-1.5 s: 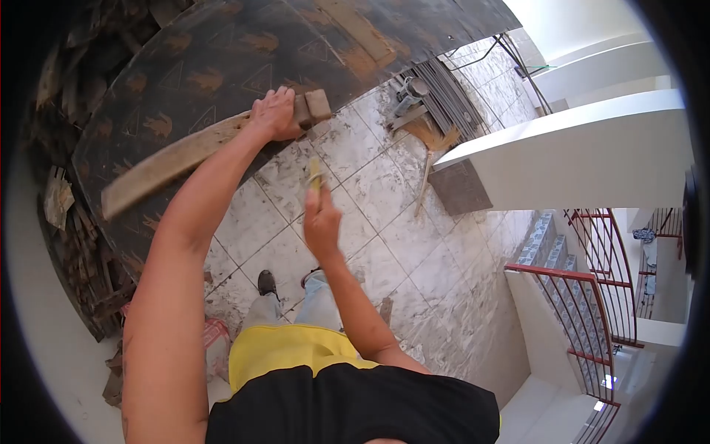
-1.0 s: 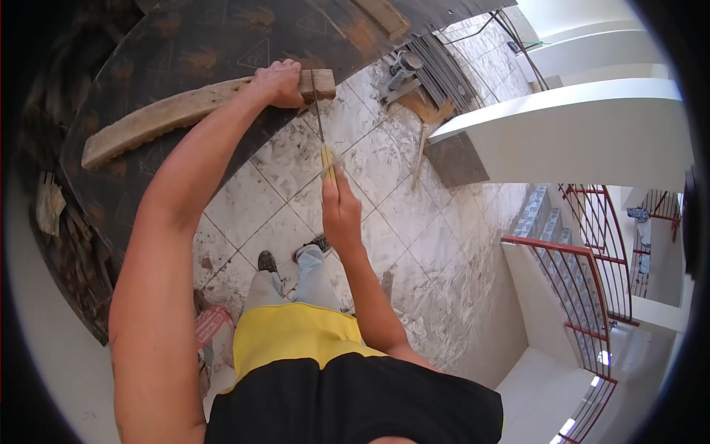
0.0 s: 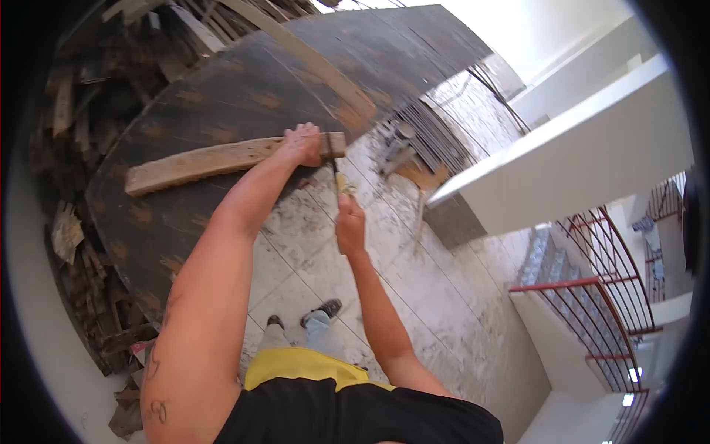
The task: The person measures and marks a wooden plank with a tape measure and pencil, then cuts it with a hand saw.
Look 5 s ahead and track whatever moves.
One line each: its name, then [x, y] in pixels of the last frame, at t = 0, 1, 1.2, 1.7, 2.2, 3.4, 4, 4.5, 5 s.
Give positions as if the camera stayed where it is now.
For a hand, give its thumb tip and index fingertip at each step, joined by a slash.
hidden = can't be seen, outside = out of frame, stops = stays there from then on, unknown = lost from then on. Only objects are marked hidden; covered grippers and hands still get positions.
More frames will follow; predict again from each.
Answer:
hand saw with yellow handle: [338, 175] [330, 142] [344, 222] [345, 213] [340, 190] [340, 197] [337, 189] [329, 162] [328, 178]
right hand: [340, 196]/[337, 197] [335, 162]/[334, 156] [350, 236]/[349, 226] [354, 240]/[355, 229] [346, 212]/[347, 204] [346, 224]/[348, 223] [342, 209]/[344, 214] [329, 178]/[331, 177] [330, 201]/[333, 201]

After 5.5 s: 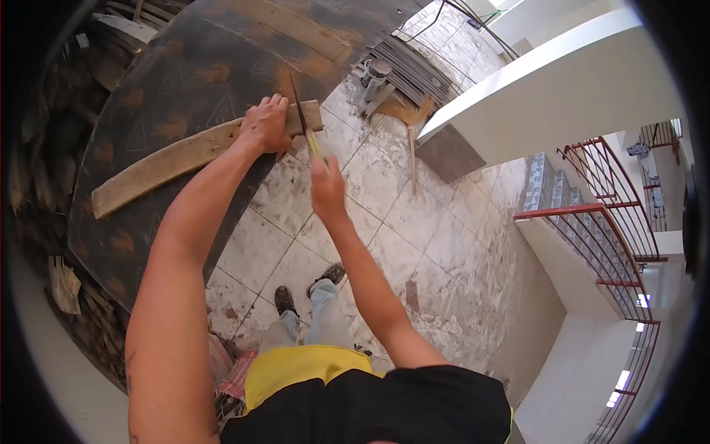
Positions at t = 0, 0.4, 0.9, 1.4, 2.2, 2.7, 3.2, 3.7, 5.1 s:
hand saw with yellow handle: [309, 134] [328, 197] [322, 182] [310, 135] [305, 120] [308, 126] [305, 118] [304, 117] [306, 134]
right hand: [316, 161]/[319, 161] [333, 225]/[337, 215] [330, 208]/[331, 205] [315, 160]/[320, 157] [309, 141]/[311, 144] [300, 153]/[314, 150] [304, 155]/[313, 152] [308, 149]/[314, 156] [308, 166]/[315, 171]

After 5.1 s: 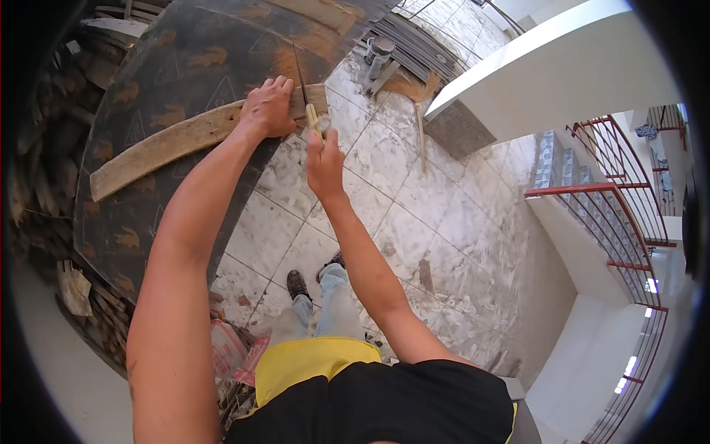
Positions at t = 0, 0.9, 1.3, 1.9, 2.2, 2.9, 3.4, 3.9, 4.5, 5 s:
hand saw with yellow handle: [309, 108] [308, 95] [311, 119] [329, 195] [310, 110] [324, 166] [317, 145] [310, 110] [316, 138] [320, 157]
right hand: [313, 141]/[321, 146] [311, 119]/[316, 127] [315, 147]/[321, 150] [333, 208]/[339, 211] [314, 135]/[320, 144] [326, 190]/[334, 195] [319, 167]/[326, 173] [311, 132]/[319, 139] [315, 158]/[323, 162] [324, 183]/[331, 189]

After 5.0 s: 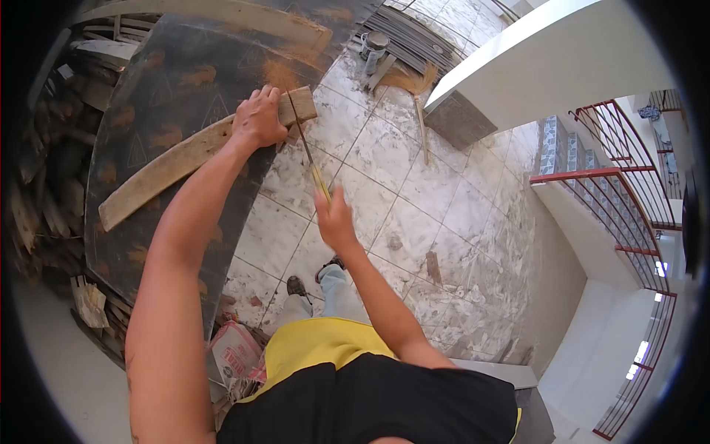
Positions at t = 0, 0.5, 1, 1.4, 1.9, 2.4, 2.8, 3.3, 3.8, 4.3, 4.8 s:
thick weathered wooden plank: [200, 148] [198, 149] [201, 148] [202, 148] [204, 148] [203, 148] [202, 148] [199, 150] [180, 144] stops
hand saw with yellow handle: [314, 168] [304, 142] [304, 138] [305, 146] [303, 142] [306, 149] [306, 148] [313, 166] [299, 129] [307, 146] [326, 173]
left hand: [279, 123]/[276, 98] [281, 129]/[278, 104] [281, 133]/[282, 106] [284, 133]/[283, 106] [283, 139]/[284, 111] [282, 131]/[282, 104] [282, 134]/[282, 108] [282, 130]/[282, 101] [274, 101]/[263, 87] [275, 119]/[264, 94] [276, 125]/[263, 97]
right hand: [319, 193]/[327, 197] [303, 159]/[313, 164] [303, 161]/[312, 165] [307, 170]/[317, 176] [301, 167]/[312, 171] [307, 173]/[317, 177] [308, 172]/[320, 174] [315, 190]/[326, 193] [302, 157]/[313, 161] [312, 175]/[326, 180] [336, 203]/[348, 203]

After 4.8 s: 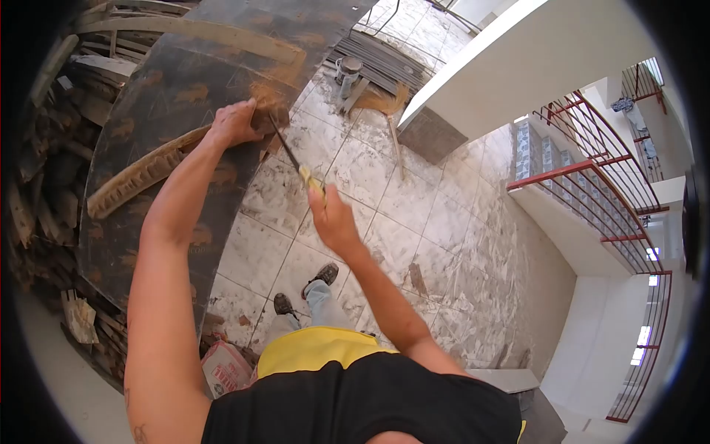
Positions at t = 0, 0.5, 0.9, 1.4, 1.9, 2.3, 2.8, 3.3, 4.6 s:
thick weathered wooden plank: [177, 153] [171, 166] [179, 162] [181, 163] [181, 164] [180, 165] [185, 166] stops
hand saw with yellow handle: [302, 169] [283, 149] [299, 165] [298, 170] [326, 201] [331, 194] [323, 191] [323, 184] [308, 192]
small reddish-brown wood fragment: hidden hidden hidden hidden [265, 111] [268, 110] [225, 67] hidden hidden
left hand: [259, 135]/[249, 112] [249, 128]/[235, 93] [257, 142]/[250, 117] [261, 108]/[251, 110] [256, 110]/[249, 104] [263, 114]/[262, 106] [219, 72]/[223, 76] [169, 78]/[174, 76] [263, 119]/[250, 116]
right hand: [311, 192]/[321, 194] [291, 169]/[297, 175] [307, 184]/[313, 191] [303, 193]/[311, 199] [335, 226]/[344, 226] [343, 218]/[355, 214] [335, 213]/[348, 215] [336, 203]/[344, 211] [323, 216]/[325, 215]

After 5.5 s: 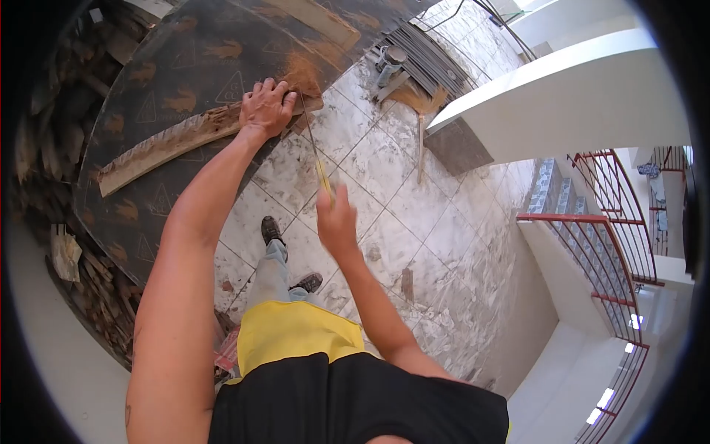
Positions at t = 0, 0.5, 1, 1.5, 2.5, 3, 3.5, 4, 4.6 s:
hand saw with yellow handle: [318, 163] [330, 183] [329, 192] [327, 182] [309, 108] [308, 96] [310, 102] [311, 117] [330, 166]
left hand: [294, 96]/[284, 86] [288, 117]/[282, 84] [287, 117]/[280, 84] [287, 116]/[281, 84] stops
right hand: [322, 192]/[327, 192] [336, 211]/[341, 206] [333, 209]/[338, 204] [327, 201]/[332, 198] [311, 134]/[318, 137] [310, 121]/[318, 127] [314, 123]/[322, 129] [312, 142]/[320, 146] [336, 189]/[341, 191]

